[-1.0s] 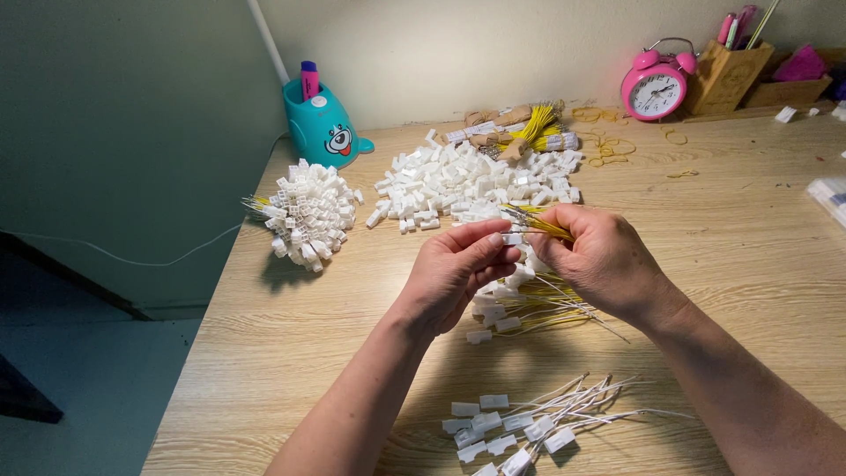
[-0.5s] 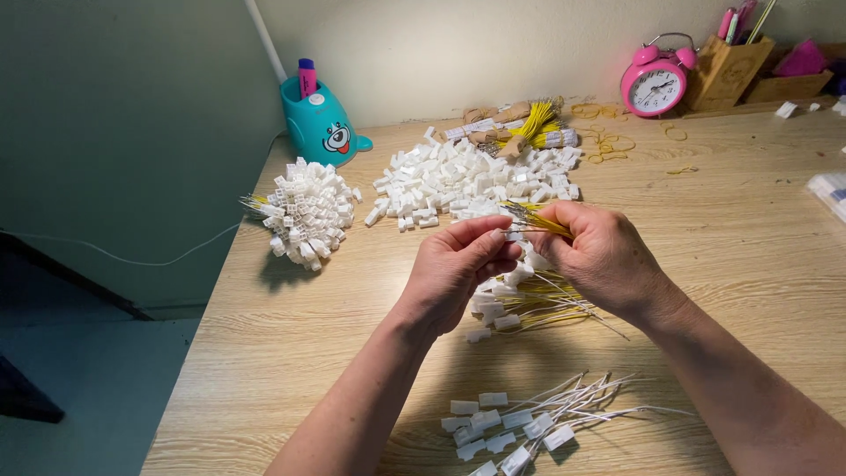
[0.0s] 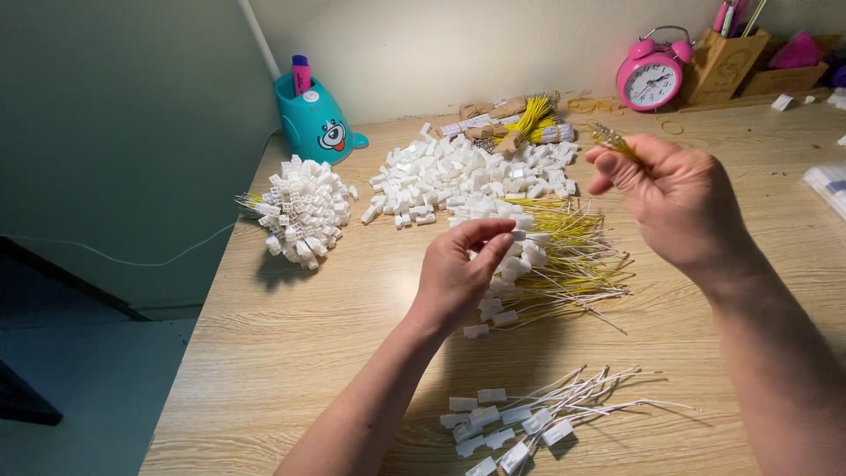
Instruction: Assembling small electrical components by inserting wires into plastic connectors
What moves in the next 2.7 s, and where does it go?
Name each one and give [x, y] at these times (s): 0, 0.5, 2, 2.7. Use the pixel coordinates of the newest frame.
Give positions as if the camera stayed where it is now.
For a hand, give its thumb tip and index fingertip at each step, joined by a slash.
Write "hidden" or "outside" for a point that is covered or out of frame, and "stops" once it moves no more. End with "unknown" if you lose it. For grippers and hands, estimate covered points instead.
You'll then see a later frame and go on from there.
bundle of yellow wires: [619, 145] [535, 209] [552, 232] [561, 257]
left hand: [510, 239]/[513, 226] [508, 224]/[504, 208] [510, 240]/[510, 231] [496, 395]/[492, 373]
right hand: [595, 166]/[584, 169] [532, 213]/[538, 240] [547, 237]/[542, 253] [541, 276]/[541, 284]

